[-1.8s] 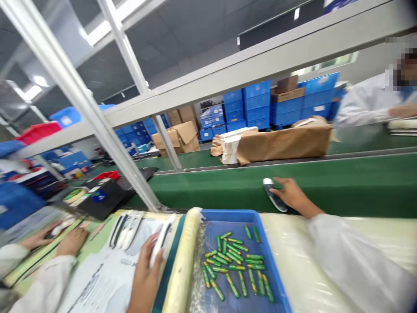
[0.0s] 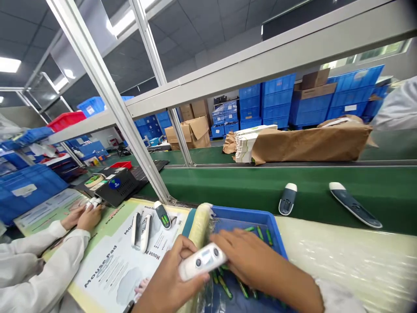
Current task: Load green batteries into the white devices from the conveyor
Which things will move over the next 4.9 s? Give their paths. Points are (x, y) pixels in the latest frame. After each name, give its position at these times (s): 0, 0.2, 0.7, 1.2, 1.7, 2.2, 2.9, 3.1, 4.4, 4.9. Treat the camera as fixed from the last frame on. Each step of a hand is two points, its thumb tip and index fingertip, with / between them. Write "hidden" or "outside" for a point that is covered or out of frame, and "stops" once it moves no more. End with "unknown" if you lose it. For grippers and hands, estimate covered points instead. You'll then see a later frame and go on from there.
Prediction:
white and navy thermometer: (202, 262) (222, 209) (247, 184) (279, 196) outside stops
white and navy thermometer: (162, 215) (162, 215) (167, 220) (176, 239) (208, 270) (211, 230) (276, 194) (280, 194) (358, 200) (358, 200)
white and navy thermometer: hidden hidden hidden hidden hidden (156, 222) (170, 229) (176, 233) (277, 190) (277, 195)
white and navy thermometer: hidden hidden hidden hidden hidden hidden hidden hidden (162, 234) (190, 250)
left hand: (205, 270)/(196, 255) (170, 226)/(172, 218) (172, 227)/(170, 227) (161, 248)/(158, 244) (191, 247)/(190, 239) (167, 235)/(160, 227) (157, 237)/(157, 231) (154, 239)/(157, 232) (153, 242)/(153, 231) (181, 254)/(181, 244)
right hand: (228, 256)/(216, 237) (241, 218)/(234, 213) (258, 184)/(264, 189) (271, 188)/(275, 185) (227, 266)/(217, 256) (239, 229)/(230, 216) (270, 187)/(275, 188) (266, 185)/(268, 180) (267, 185)/(279, 183) (272, 188)/(275, 174)

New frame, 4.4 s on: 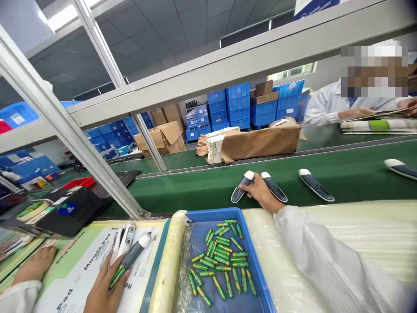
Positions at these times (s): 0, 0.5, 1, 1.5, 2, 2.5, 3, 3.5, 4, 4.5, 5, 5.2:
white and navy thermometer: (242, 187) (243, 191) (321, 194) stops
white and navy thermometer: (130, 259) (134, 290) (168, 251) (206, 189) (233, 193) (275, 196) stops
white and navy thermometer: hidden (131, 241) (131, 241) (137, 242) (147, 260) (172, 306) (192, 216) (236, 189) (241, 192) (359, 186) stops
white and navy thermometer: hidden (85, 268) (85, 268) (85, 268) (85, 268) (85, 268) (36, 297) (67, 283) (131, 259) (169, 301) (184, 233) (193, 219)
green and yellow battery: hidden hidden hidden hidden hidden hidden (127, 291) (127, 291) (127, 291) (127, 291) (139, 295) hidden
left hand: (124, 270)/(123, 257) (152, 277)/(154, 264) (137, 250)/(152, 246) (136, 255)/(138, 242) unknown
right hand: (235, 183)/(245, 179) (240, 185)/(241, 172) (205, 237)/(196, 230) (215, 195)/(221, 186) (234, 188)/(238, 187) (203, 280)/(189, 278) (208, 225)/(207, 210) (231, 179)/(238, 183) (236, 183)/(238, 179) (198, 294)/(194, 280) (211, 227)/(203, 218) (210, 222)/(206, 208)

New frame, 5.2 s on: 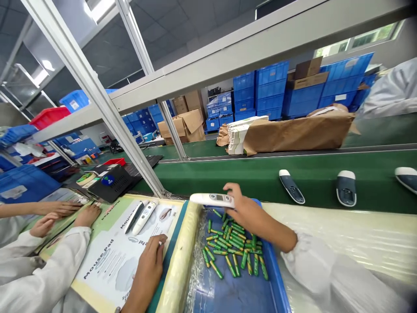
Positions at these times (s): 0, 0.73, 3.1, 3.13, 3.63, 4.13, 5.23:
white and navy thermometer: (212, 200) (263, 185) (348, 188) stops
white and navy thermometer: hidden (143, 215) (293, 180) stops
white and navy thermometer: hidden hidden (187, 233) (195, 236) (220, 194) (237, 171) (246, 164)
white and navy thermometer: hidden hidden hidden hidden hidden (146, 211) (159, 233)
left hand: (162, 243)/(165, 242) (142, 217)/(137, 212) (176, 247)/(178, 232) (176, 247)/(178, 232) (178, 242)/(171, 227) (149, 217)/(141, 211) (160, 239)/(157, 238)
right hand: (226, 208)/(223, 195) (260, 180)/(264, 180) (240, 195)/(237, 176) (230, 206)/(226, 180) (228, 204)/(224, 192) (229, 192)/(227, 179) (238, 176)/(243, 168)

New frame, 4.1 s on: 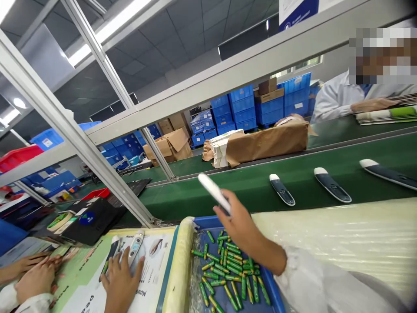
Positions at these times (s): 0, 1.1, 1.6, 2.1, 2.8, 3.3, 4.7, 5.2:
white and navy thermometer: (215, 193) (222, 184) (260, 197) (333, 187) stops
white and navy thermometer: (135, 248) (151, 273) (148, 274) (200, 304) (226, 195) (213, 241) (255, 192) (331, 186)
white and navy thermometer: hidden hidden hidden (140, 263) (140, 263) (145, 262) (149, 262) (154, 268)
left hand: (138, 255)/(129, 248) (152, 281)/(148, 280) (145, 286)/(145, 279) outside/(196, 287) (151, 272)/(141, 261) (143, 276)/(141, 266) (144, 275)/(145, 269) (142, 269)/(157, 279)
right hand: (218, 210)/(214, 197) (223, 193)/(227, 184) (251, 190)/(256, 185) (221, 294)/(208, 285) (229, 188)/(232, 184) (228, 240)/(217, 230) (247, 187)/(255, 183) (219, 232)/(209, 197)

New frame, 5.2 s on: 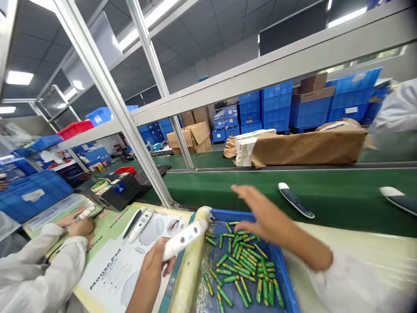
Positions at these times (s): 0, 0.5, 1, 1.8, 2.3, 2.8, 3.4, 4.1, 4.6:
white and navy thermometer: (184, 239) (216, 230) (281, 192) (311, 203) stops
white and navy thermometer: (141, 225) (143, 220) (148, 227) (215, 276) (222, 213) (278, 196) (405, 210) stops
white and navy thermometer: hidden hidden hidden (148, 233) (148, 233) (155, 227) (213, 258) (270, 183) (280, 200)
white and navy thermometer: hidden hidden hidden hidden hidden hidden (142, 230) (144, 225) (163, 232)
left hand: (166, 239)/(176, 251) (148, 217)/(139, 213) (147, 231)/(143, 225) (205, 285)/(204, 259) (175, 247)/(162, 234) (152, 235)/(148, 232) (191, 264)/(199, 246) (145, 229)/(138, 227) (152, 243)/(154, 242)
right hand: (237, 226)/(232, 191) (237, 230)/(227, 217) (277, 176)/(280, 183) (228, 278)/(216, 258) (232, 221)/(229, 205) (269, 189)/(274, 181) (231, 263)/(216, 255) (272, 176)/(275, 181) (272, 191)/(277, 185)

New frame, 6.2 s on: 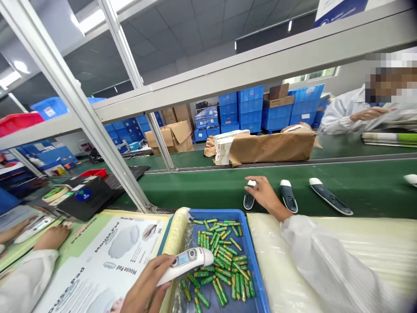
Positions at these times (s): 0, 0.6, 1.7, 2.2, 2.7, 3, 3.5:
white and navy thermometer: (250, 195) (301, 194) (301, 194) (301, 194) (301, 194) (301, 194) hidden
white and navy thermometer: (185, 263) (216, 195) (248, 186) (263, 194) stops
left hand: (167, 283)/(174, 263) (161, 268)/(144, 243) unknown
right hand: (242, 185)/(244, 179) (210, 217)/(209, 210) (239, 192)/(242, 181) (291, 192)/(287, 179) (235, 191)/(233, 190) (234, 203)/(233, 206) (236, 204)/(234, 211)

